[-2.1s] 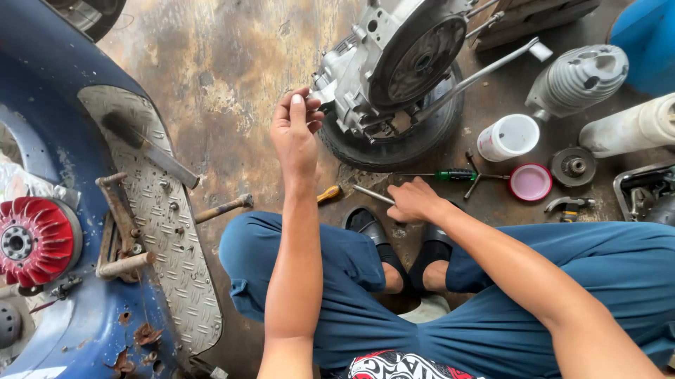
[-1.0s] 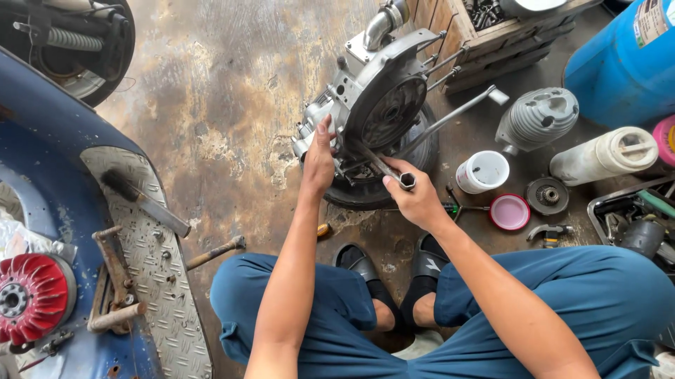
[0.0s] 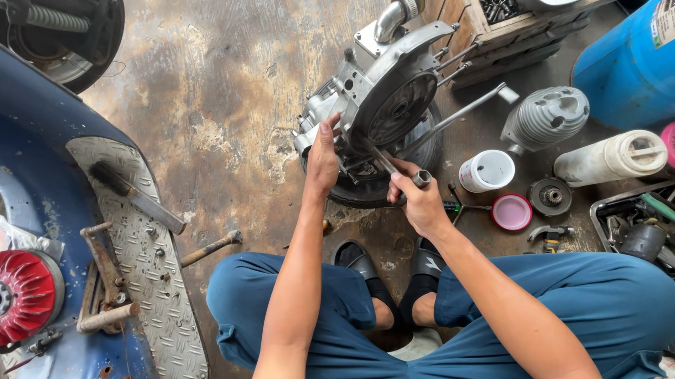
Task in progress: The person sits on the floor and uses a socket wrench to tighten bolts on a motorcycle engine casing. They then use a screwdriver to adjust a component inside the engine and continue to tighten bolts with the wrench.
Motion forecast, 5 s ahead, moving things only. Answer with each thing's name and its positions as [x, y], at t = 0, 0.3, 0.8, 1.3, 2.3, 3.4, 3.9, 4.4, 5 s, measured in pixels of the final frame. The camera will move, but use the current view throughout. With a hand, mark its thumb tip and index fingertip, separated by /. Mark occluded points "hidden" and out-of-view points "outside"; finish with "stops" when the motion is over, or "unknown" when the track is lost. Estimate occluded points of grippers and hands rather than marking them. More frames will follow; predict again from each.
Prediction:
left hand: [325, 121]/[341, 113] [324, 122]/[340, 114] [323, 123]/[339, 115] [325, 124]/[340, 116] [380, 148]/[337, 115] [374, 145]/[327, 112] [380, 143]/[327, 111] [376, 144]/[324, 113] [373, 143]/[323, 113]
right hand: [393, 176]/[389, 161] [390, 175]/[385, 160] [388, 176]/[386, 155] [389, 179]/[379, 155] [403, 186]/[436, 146] [409, 194]/[392, 185] [394, 197]/[392, 175] [402, 183]/[392, 180] [410, 196]/[429, 160]

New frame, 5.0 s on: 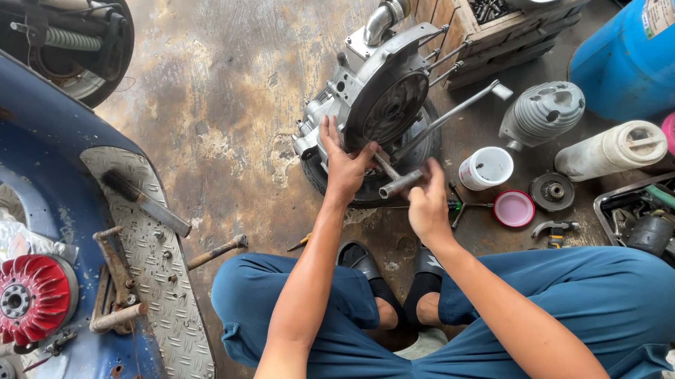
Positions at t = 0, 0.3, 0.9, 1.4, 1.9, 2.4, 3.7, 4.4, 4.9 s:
metal T-handle socket wrench: [388, 169] [387, 170] [389, 168] [388, 170] [386, 167] [385, 170] [396, 232] [390, 227] [386, 227]
left hand: [372, 143]/[323, 116] [369, 144]/[324, 117] [372, 145]/[327, 120] [368, 146]/[329, 119] [366, 143]/[326, 119] [364, 147]/[327, 120] [346, 161]/[337, 121] [338, 145]/[335, 116] [332, 146]/[333, 117]
right hand: [411, 194]/[430, 157] [394, 192]/[399, 171] [396, 196]/[408, 172] [397, 193]/[411, 160] [400, 184]/[378, 184] [391, 188]/[399, 166] [412, 230]/[416, 221] [411, 206]/[415, 207] [355, 140]/[356, 136]

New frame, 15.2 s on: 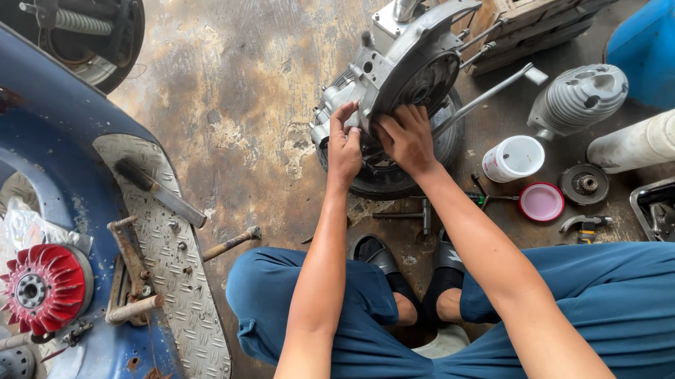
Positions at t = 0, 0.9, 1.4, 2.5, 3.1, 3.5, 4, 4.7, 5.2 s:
long dark bolt: hidden hidden hidden hidden [348, 89] [340, 90] [340, 102] stops
left hand: [353, 130]/[351, 102] [353, 130]/[350, 102] [353, 125]/[353, 97] [347, 100]/[356, 90] [346, 98]/[352, 90] [332, 96]/[336, 92] [345, 113]/[341, 109] stops
right hand: [374, 118]/[377, 119] [373, 120]/[378, 123] [402, 128]/[402, 120] [374, 127]/[371, 119] [374, 127]/[371, 121] stops

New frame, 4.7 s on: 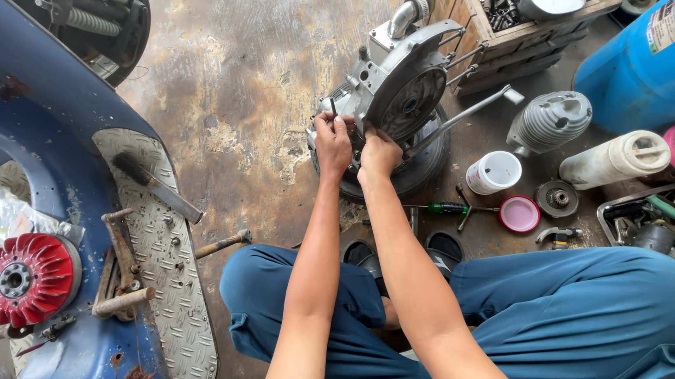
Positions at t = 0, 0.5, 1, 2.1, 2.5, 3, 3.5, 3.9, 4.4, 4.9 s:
right hand: [367, 123]/[367, 126] [366, 127]/[364, 130] [397, 139]/[394, 141] [374, 132]/[367, 123] [374, 138]/[367, 129] [367, 131]/[362, 125] [369, 134]/[369, 124] [374, 130]/[370, 124] [369, 133]/[370, 126] [368, 122]/[368, 123]

